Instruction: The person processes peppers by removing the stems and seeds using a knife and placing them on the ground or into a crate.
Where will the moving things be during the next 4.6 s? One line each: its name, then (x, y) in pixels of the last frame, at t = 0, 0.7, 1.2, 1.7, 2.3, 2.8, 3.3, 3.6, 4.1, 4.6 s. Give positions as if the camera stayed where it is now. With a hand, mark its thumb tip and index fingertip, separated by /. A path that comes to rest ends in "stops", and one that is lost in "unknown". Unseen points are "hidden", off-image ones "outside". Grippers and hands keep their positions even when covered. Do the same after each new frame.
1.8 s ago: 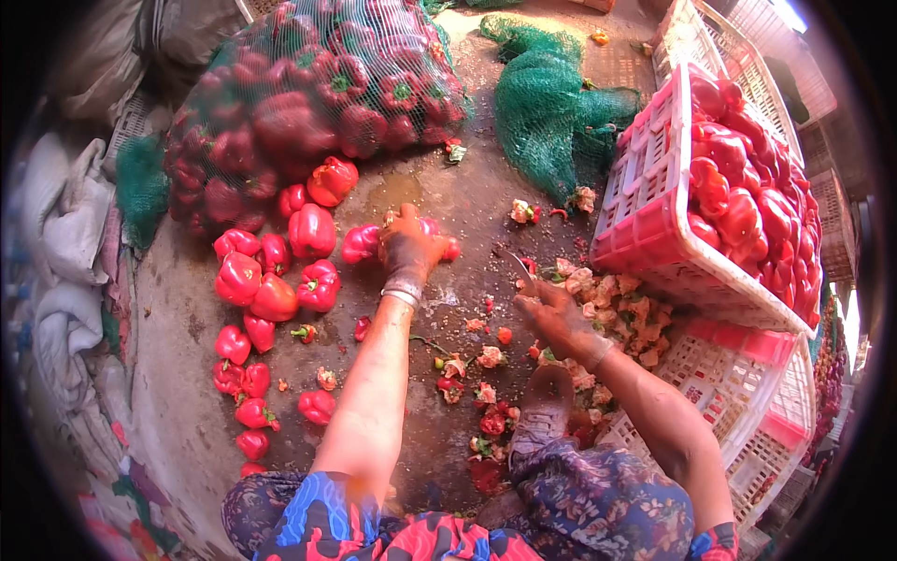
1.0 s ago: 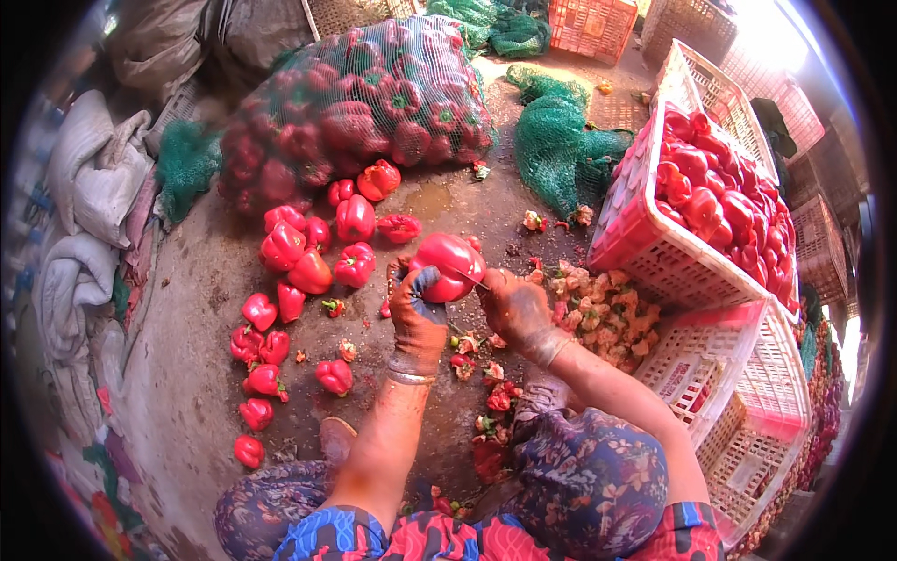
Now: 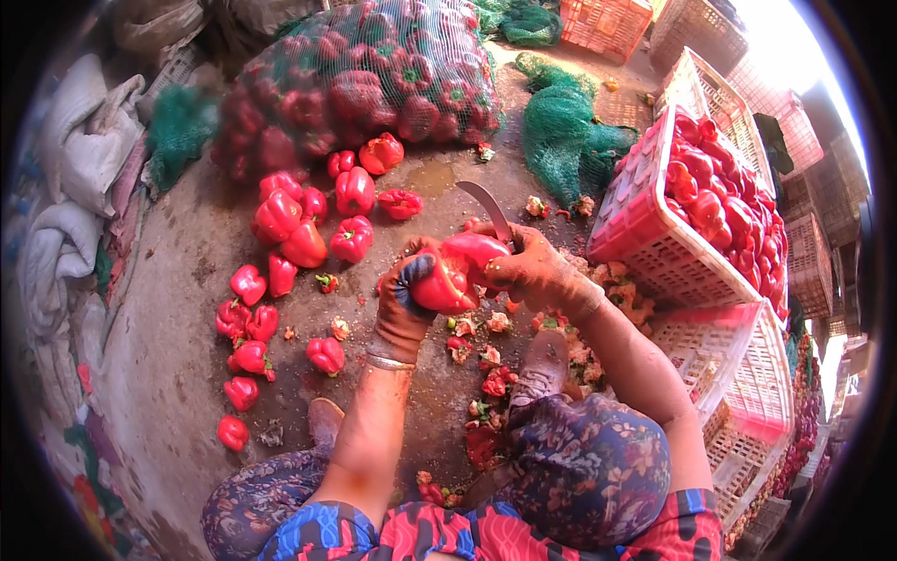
curved knife: (492, 213) (779, 259) (550, 232) (538, 228) (501, 267) (503, 276) (505, 276) (502, 267) (583, 216) hidden
red bell pepper: (454, 273) (441, 293) (500, 298) (477, 296) (479, 305) (486, 309) (496, 305) (505, 308) (501, 313) (760, 424)
left hand: (428, 259)/(429, 254) (408, 254)/(436, 257) (463, 244)/(503, 244) (472, 266)/(493, 260) (493, 280)/(499, 268) (488, 284)/(489, 285) (502, 297)/(498, 275) (502, 286)/(504, 277) (478, 280)/(485, 273) (547, 258)/(543, 211)
right hand: (483, 269)/(470, 241) (748, 298)/(752, 274) (522, 293)/(528, 275) (500, 285)/(506, 273) (496, 306)/(493, 260) (495, 312)/(499, 276) (498, 307)/(514, 276) (502, 310)/(509, 272) (550, 242)/(552, 240) (534, 276)/(528, 273)

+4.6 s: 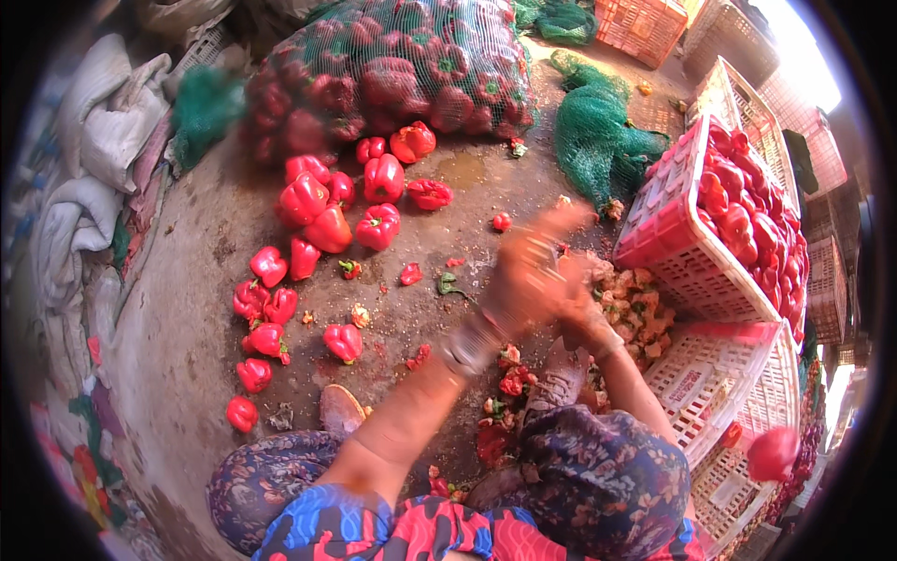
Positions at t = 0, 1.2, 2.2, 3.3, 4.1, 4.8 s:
curved knife: hidden (519, 265) (564, 230) (547, 233) (524, 269) (521, 271)
red bell pepper: (377, 226) (497, 245) (451, 242) (519, 289) (513, 284) (517, 291)
left hand: (583, 262)/(583, 213) (473, 239)/(486, 231) (424, 218)/(471, 223) (517, 284)/(525, 272) (513, 268)/(513, 260) (519, 267)/(518, 265)
right hand: (563, 277)/(557, 273) (521, 277)/(516, 265) (539, 273)/(526, 251) (524, 279)/(525, 279) (524, 286)/(533, 265) (513, 292)/(534, 270)

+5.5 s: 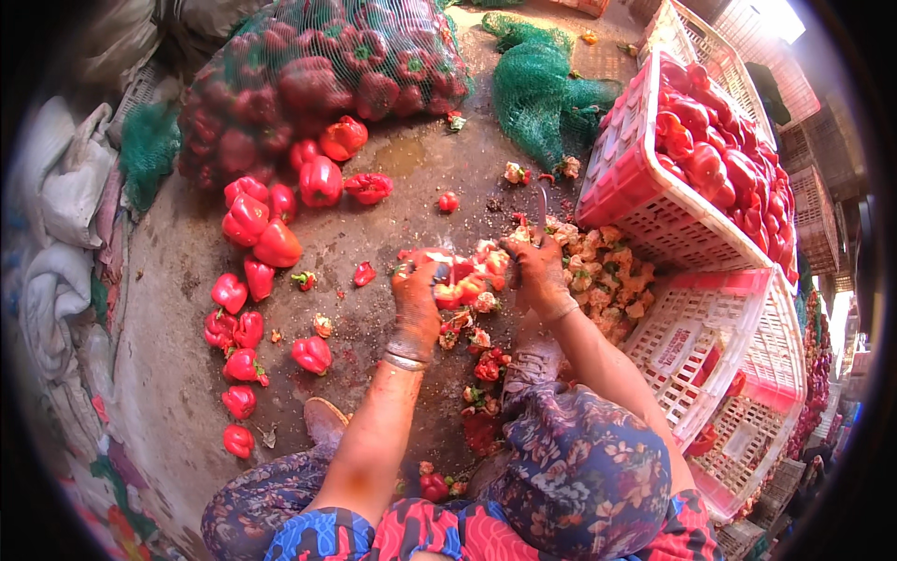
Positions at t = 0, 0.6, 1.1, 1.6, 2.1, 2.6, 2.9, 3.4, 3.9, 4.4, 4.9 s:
curved knife: (542, 213) (541, 192) (465, 228) (439, 212) (467, 241) (448, 199) (452, 201) (491, 195) (459, 225) (426, 255) (493, 239)
red bell pepper: (454, 278) (746, 403) hidden hidden hidden hidden hidden hidden hidden hidden hidden
red bell pepper: (245, 219) (245, 219) (276, 197) (392, 222) (425, 235) (414, 243) (421, 263) (416, 256) (408, 241) (429, 275) (457, 271)
left hand: (437, 263)/(442, 253) (355, 173)/(312, 156) (288, 211)/(259, 201) (392, 239)/(361, 201) (394, 253)/(422, 217) (395, 260)/(396, 253) (421, 258)/(420, 245) (387, 232)/(410, 221) (379, 221)/(387, 209) (422, 248)/(427, 222) (449, 265)/(453, 247)
right hand: (508, 232)/(517, 244) (515, 235)/(517, 228) (459, 262)/(460, 266) (442, 260)/(444, 265) (465, 247)/(445, 222) (431, 256)/(437, 194) (446, 263)/(438, 224) (469, 268)/(462, 232) (752, 225)/(726, 181) (454, 272)/(441, 235) (466, 265)/(469, 226)

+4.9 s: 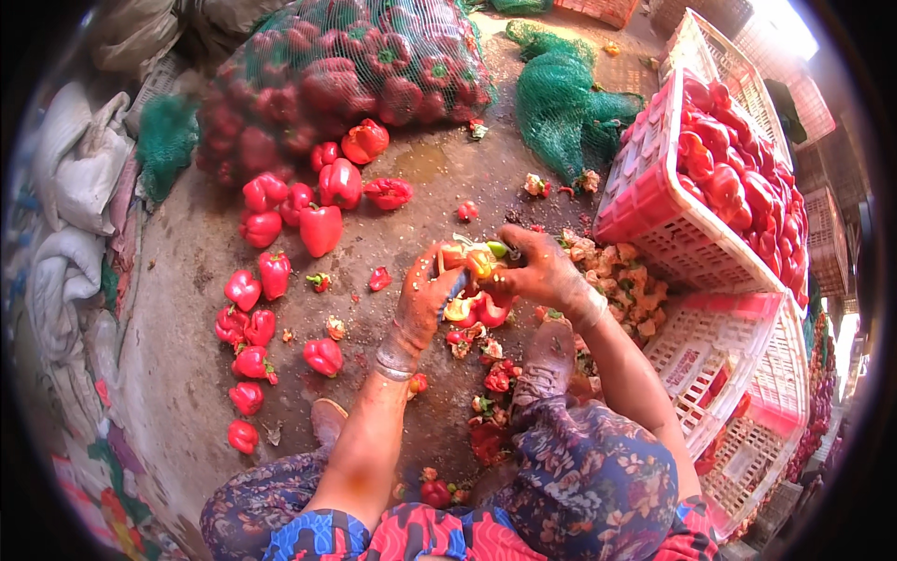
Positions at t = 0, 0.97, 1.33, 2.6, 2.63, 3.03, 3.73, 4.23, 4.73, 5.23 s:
curved knife: (510, 254) (521, 230) (584, 232) (514, 228) (517, 227) (499, 235) (501, 243) (527, 243) (521, 229) (485, 258)
red bell pepper: (474, 285) (471, 312) (421, 285) hidden hidden hidden hidden hidden hidden hidden
red bell pepper: (321, 229) (321, 229) (321, 229) (321, 229) (321, 229) (321, 229) (321, 229) (321, 229) (321, 229) (359, 236)
left hand: (466, 278)/(471, 261) (461, 297)/(468, 290) (410, 258)/(429, 249) (484, 256)/(484, 248) (496, 264)/(484, 249) (488, 265)/(478, 259) (463, 271)/(470, 280) (457, 271)/(480, 286) (475, 225)/(444, 182) (366, 238)/(348, 225)
right hand: (483, 278)/(486, 240) (493, 250)/(482, 257) (560, 233)/(543, 238) (500, 241)/(488, 264) (501, 244)/(489, 260) (492, 260)/(484, 280) (477, 271)/(485, 275) (503, 261)/(490, 266) (510, 265)/(511, 258) (484, 281)/(489, 285)

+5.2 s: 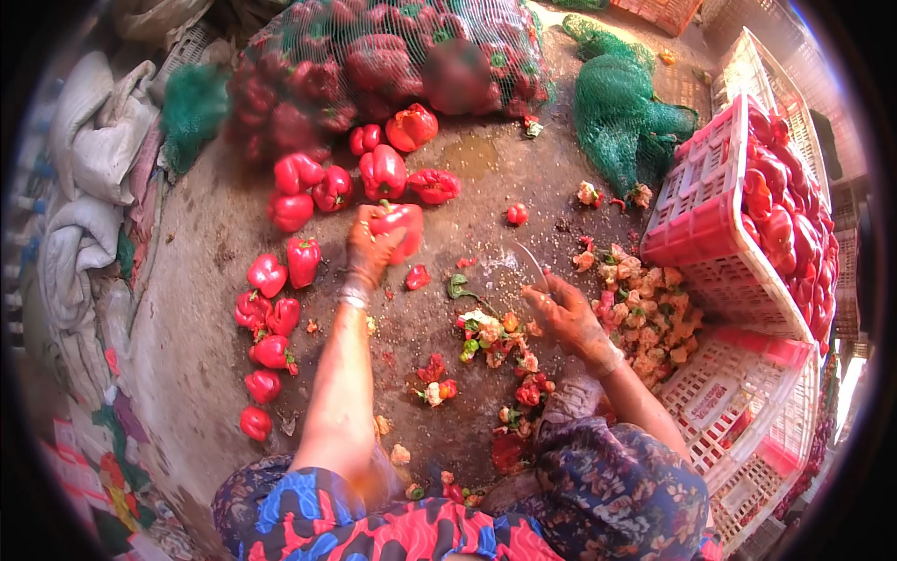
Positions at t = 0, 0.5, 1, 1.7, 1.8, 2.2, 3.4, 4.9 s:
curved knife: (533, 268) (517, 263) (536, 221) (593, 223) (624, 229) (674, 196) hidden (615, 243)
red bell pepper: (397, 230) (487, 239) (498, 278) (497, 283) (472, 262) (508, 291) (523, 317) (492, 306)
left hand: (403, 232)/(385, 217) (491, 255)/(466, 235) (489, 277)/(477, 266) (478, 267)/(485, 242) (450, 232)/(470, 223) (507, 276)/(506, 263) (518, 287)/(518, 267) (469, 265)/(477, 266)
right hand: (530, 293)/(533, 296) (515, 289)/(526, 288) (518, 287)/(521, 225) (554, 291)/(555, 242) (572, 300)/(577, 246) (604, 280)/(606, 228) (721, 266)/(690, 243) (578, 267)/(582, 266)

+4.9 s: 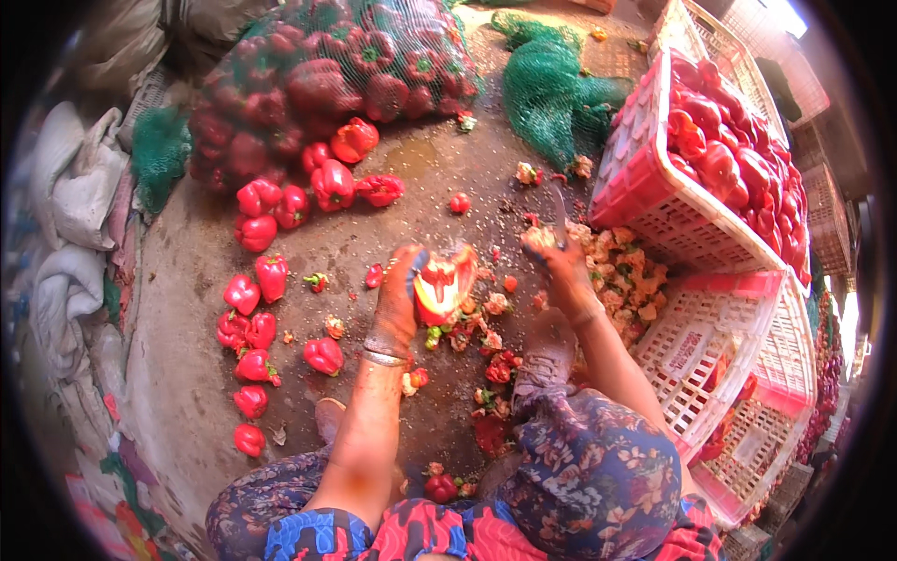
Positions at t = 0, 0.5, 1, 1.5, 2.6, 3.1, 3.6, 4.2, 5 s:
curved knife: (559, 213) (555, 218) (531, 227) (528, 190) (488, 209) (505, 194) (477, 233) (445, 278) hidden
red bell pepper: (443, 286) (736, 432) hidden hidden hidden hidden hidden hidden hidden
red bell pepper: (332, 184) (332, 184) (351, 187) (474, 228) (443, 265) (468, 253) (407, 245) (450, 283) (480, 227)
left hand: (417, 252)/(425, 253) (418, 168)/(402, 157) (347, 190)/(338, 178) (464, 246)/(438, 189) (431, 256)/(431, 221) (470, 264)/(445, 220) (366, 235)/(384, 223) (454, 272)/(470, 237) (474, 247)/(474, 215)
right hand: (525, 242)/(532, 241) (541, 248)/(541, 241) (526, 246)/(521, 251) (505, 247)/(496, 202) (484, 269)/(469, 235) (477, 259)/(483, 211) (653, 252)/(642, 206) (474, 294)/(457, 238) (516, 271)/(513, 270)

